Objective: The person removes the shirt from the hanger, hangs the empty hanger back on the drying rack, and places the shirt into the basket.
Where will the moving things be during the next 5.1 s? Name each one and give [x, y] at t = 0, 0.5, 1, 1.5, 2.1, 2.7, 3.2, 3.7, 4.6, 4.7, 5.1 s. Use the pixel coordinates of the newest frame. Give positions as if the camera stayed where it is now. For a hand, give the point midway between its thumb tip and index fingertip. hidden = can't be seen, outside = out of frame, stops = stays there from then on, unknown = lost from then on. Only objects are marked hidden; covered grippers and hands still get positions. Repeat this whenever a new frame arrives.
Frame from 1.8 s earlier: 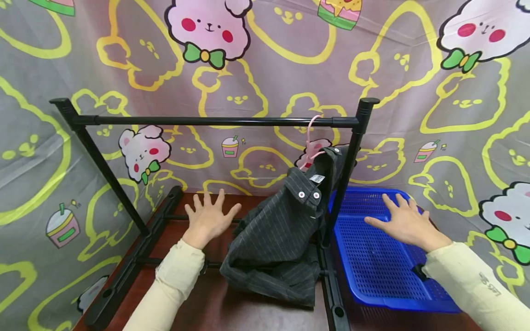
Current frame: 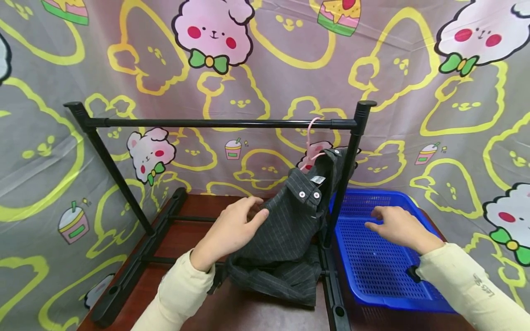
dark gray pinstriped shirt: [282, 234] [282, 234] [280, 234] [277, 231] [275, 232] [272, 230] [268, 229] [266, 227] [261, 225] stops
pink clothes hanger: [309, 160] [309, 160] [306, 160] [299, 160] [291, 161] [286, 162] [283, 161] [281, 160] [277, 160] stops
left hand: [266, 209] [268, 214] [263, 207] [251, 206] [245, 202] [238, 199] [233, 196] [229, 194] [224, 191] stops
right hand: [368, 223] [362, 227] [357, 226] [351, 220] [331, 209] [318, 194] [317, 175] [320, 161] [314, 159] [314, 162] [311, 164]

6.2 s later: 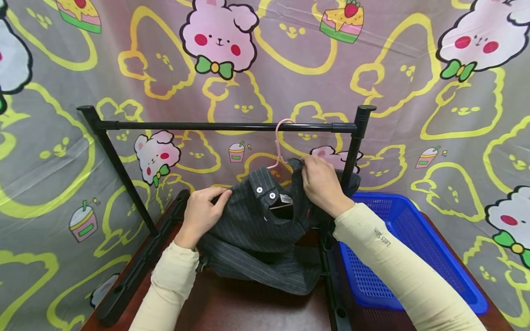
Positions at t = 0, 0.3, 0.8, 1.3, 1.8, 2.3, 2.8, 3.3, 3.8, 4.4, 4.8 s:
dark gray pinstriped shirt: [266, 228] [266, 228] [267, 228] [264, 228] [264, 235] [266, 243] [266, 248] [268, 250] [270, 254] stops
pink clothes hanger: [280, 164] [280, 163] [279, 162] [275, 161] [274, 172] [268, 184] [268, 191] [271, 193] [272, 196] stops
left hand: [231, 193] [231, 193] [229, 190] [223, 191] [223, 202] [220, 214] [225, 213] [244, 204] [258, 203] [270, 205] [269, 206]
right hand: [302, 164] [301, 162] [300, 160] [297, 157] [296, 167] [290, 182] [290, 190] [293, 193] [294, 196] stops

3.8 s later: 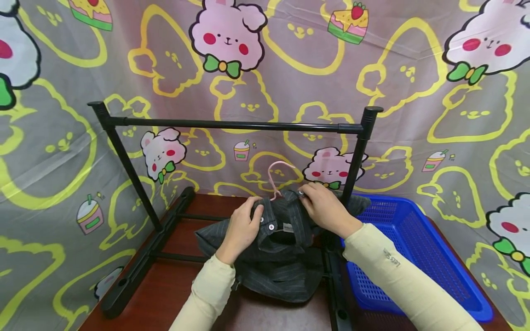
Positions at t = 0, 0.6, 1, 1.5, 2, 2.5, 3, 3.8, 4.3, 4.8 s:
pink clothes hanger: [277, 196] [277, 198] [276, 198] [279, 196] [282, 194] [288, 195] [291, 197] [299, 194] [303, 192] [304, 191]
left hand: [262, 202] [274, 205] [273, 205] [265, 207] [261, 208] [266, 208] [272, 209] [255, 209] [247, 210] [237, 209]
right hand: [298, 196] [298, 198] [297, 198] [300, 196] [298, 189] [293, 193] [288, 199] [295, 190] [298, 188] [301, 188]

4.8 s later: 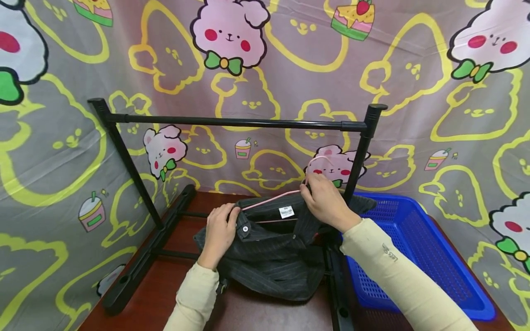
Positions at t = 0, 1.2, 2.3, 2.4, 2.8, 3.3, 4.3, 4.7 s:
pink clothes hanger: [306, 190] [312, 187] [317, 184] [316, 184] [318, 183] [318, 183] [319, 180] [320, 179]
left hand: [238, 207] [228, 202] [234, 202] [230, 201] [220, 201] [212, 203] [215, 207] [230, 208]
right hand: [303, 187] [306, 181] [310, 176] [309, 176] [311, 177] [311, 175] [314, 170] [315, 168]

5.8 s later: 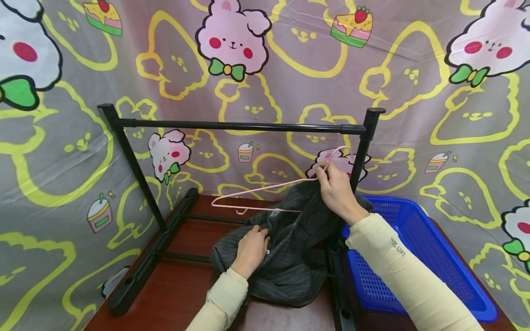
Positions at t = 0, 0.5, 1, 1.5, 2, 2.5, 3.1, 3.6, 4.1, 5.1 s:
pink clothes hanger: [321, 181] [318, 185] [312, 191] [307, 195] [305, 194] [298, 192] [283, 190] [268, 189] [257, 189] [228, 189]
left hand: [268, 236] [272, 233] [278, 209] [278, 206] [276, 210] [269, 206] [254, 203] [241, 202] [230, 202] [200, 205]
right hand: [317, 168] [314, 173] [307, 181] [302, 187] [300, 188] [302, 188] [306, 188] [308, 191] [309, 195] [307, 202]

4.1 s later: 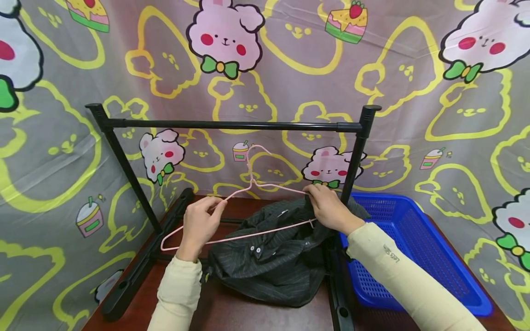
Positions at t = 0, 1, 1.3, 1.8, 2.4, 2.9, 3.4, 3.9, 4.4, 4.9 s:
pink clothes hanger: [253, 188] [223, 190] [217, 189] [211, 189] [204, 183] [206, 181] [213, 183] [221, 184] [232, 184] [244, 183]
left hand: [225, 203] [194, 206] [188, 207] [181, 207] [176, 204] [179, 203] [186, 204] [194, 204] [204, 204] [215, 202]
right hand: [306, 194] [303, 201] [303, 202] [304, 204] [301, 210] [294, 224] [293, 234] [294, 216] [291, 190] [291, 179]

